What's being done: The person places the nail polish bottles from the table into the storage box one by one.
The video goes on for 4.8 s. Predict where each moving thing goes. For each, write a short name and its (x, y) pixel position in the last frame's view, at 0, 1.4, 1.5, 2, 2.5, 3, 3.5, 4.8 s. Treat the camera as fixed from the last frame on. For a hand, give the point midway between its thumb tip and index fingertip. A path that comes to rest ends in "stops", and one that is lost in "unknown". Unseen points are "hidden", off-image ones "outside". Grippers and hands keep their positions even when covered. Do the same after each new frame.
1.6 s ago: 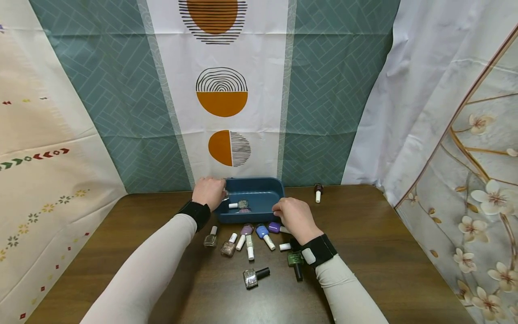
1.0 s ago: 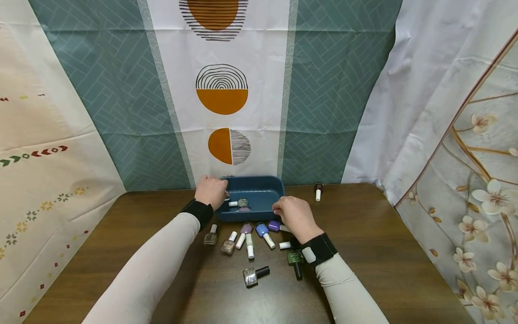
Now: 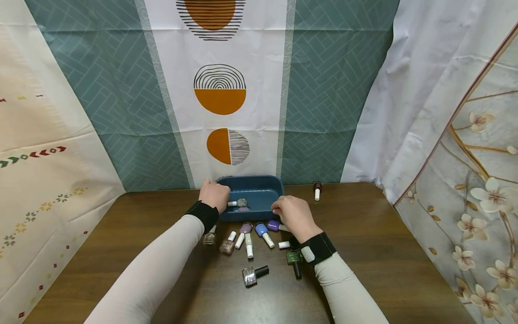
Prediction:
left hand: (220, 200) (219, 201) (219, 202) (217, 211) (215, 224) (210, 234) (208, 238) (207, 240)

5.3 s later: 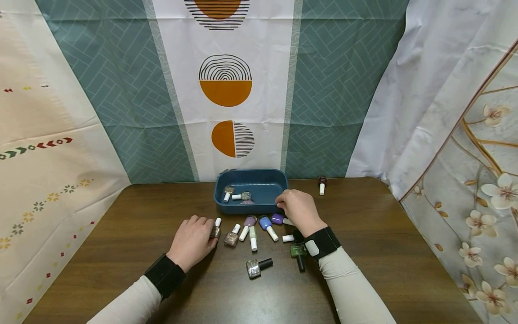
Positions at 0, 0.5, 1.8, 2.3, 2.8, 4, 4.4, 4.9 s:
clear silvery nail polish bottle with white cap: (216, 229) (216, 227) (227, 196) (229, 189) (231, 186) (232, 192) stops
left hand: (211, 233) (211, 232) (222, 203) (224, 196) (226, 195) (225, 199) stops

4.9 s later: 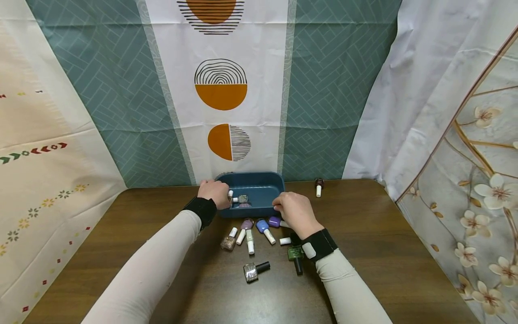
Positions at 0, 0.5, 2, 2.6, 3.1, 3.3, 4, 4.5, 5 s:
left hand: (223, 203) (223, 202) (226, 199) (227, 209) (228, 221) (228, 227) (230, 242) stops

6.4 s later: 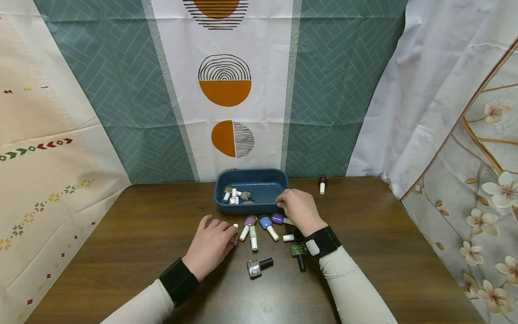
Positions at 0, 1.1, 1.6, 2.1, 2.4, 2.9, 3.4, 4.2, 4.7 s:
rose-gold glitter nail polish bottle with white cap: (235, 236) (234, 236) (234, 233) (235, 225) (234, 218) (235, 206) (235, 195) (236, 188) (240, 189)
left hand: (232, 241) (232, 242) (232, 241) (231, 233) (231, 226) (231, 213) (233, 201) (235, 191) (237, 191)

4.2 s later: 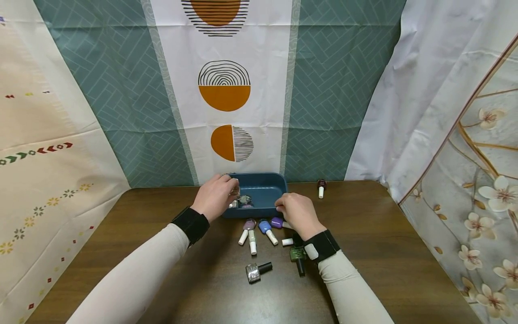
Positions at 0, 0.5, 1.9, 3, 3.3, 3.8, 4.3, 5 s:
rose-gold glitter nail polish bottle with white cap: (235, 192) (239, 193) (242, 200) stops
left hand: (234, 194) (236, 194) (239, 202) (235, 196) (234, 196) (234, 204) (232, 209) (231, 209)

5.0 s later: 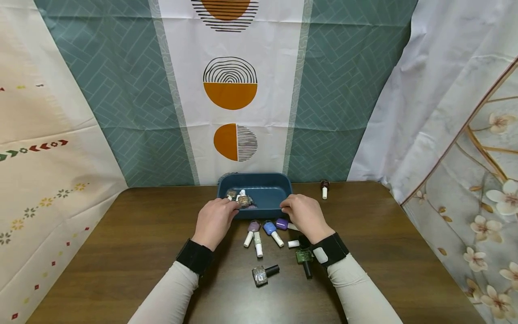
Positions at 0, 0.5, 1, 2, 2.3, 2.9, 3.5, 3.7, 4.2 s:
right hand: (280, 210) (280, 210) (282, 208) (312, 191) (318, 194) (322, 199) (323, 197) (324, 197) (329, 200)

